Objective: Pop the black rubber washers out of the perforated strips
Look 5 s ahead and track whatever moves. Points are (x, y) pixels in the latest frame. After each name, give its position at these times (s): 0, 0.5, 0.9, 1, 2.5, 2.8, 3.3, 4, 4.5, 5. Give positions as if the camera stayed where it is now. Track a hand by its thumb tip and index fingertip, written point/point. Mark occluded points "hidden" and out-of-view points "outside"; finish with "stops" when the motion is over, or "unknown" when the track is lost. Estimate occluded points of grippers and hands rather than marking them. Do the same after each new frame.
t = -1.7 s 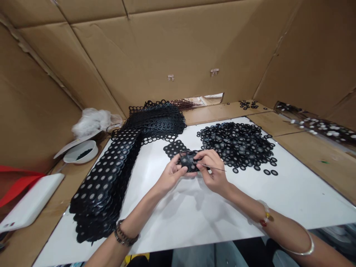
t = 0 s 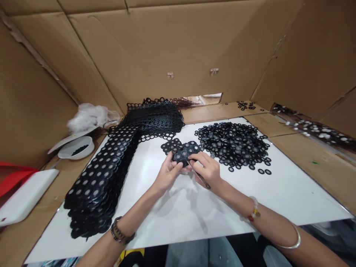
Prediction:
metal tweezers: (200, 177) (197, 177) (205, 180) (204, 182) (204, 157) (198, 169) (204, 159) (211, 147) (220, 144) (239, 141)
long black perforated washer strip: (102, 166) (102, 166) (102, 166) (102, 166) (102, 166) (102, 166) (102, 166) (102, 166) (102, 166) (137, 220)
left hand: (187, 163)/(182, 153) (191, 170)/(188, 157) (189, 167)/(186, 154) (188, 166)/(185, 153) (184, 159)/(186, 163) (184, 159)/(185, 165) (185, 161)/(186, 171) (186, 163)/(188, 169) (177, 158)/(179, 167) unknown
right hand: (191, 164)/(190, 168) (189, 166)/(190, 170) (195, 164)/(193, 169) (194, 165)/(191, 170) (196, 159)/(192, 158) (189, 164)/(188, 166) (187, 163)/(186, 168) (197, 150)/(194, 154) (208, 141)/(210, 147) (230, 134)/(228, 142)

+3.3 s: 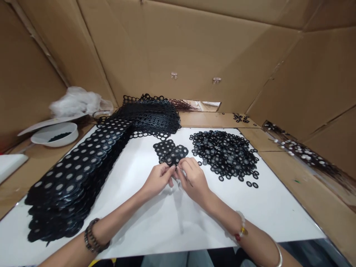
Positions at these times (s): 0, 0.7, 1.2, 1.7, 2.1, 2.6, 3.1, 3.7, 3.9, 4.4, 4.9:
metal tweezers: (198, 166) (207, 154) (216, 152) (233, 152) (224, 154) (189, 175) (183, 184) (180, 178) (179, 177) (206, 154) (206, 152)
long black perforated washer strip: (81, 157) (81, 157) (81, 157) (115, 227) (166, 210) (166, 211) (167, 212) (170, 215) (170, 211) (179, 208) (179, 210)
left hand: (178, 166)/(177, 176) (178, 167)/(179, 175) (170, 161)/(170, 170) unknown
right hand: (180, 168)/(178, 173) (191, 155)/(188, 159) (204, 147)/(205, 154) (226, 143)/(223, 152) (210, 149)/(210, 159) (181, 174)/(182, 177) (177, 178)/(174, 183) (176, 173)/(174, 177) (177, 172)/(175, 175) (191, 153)/(199, 159) (196, 151)/(196, 155)

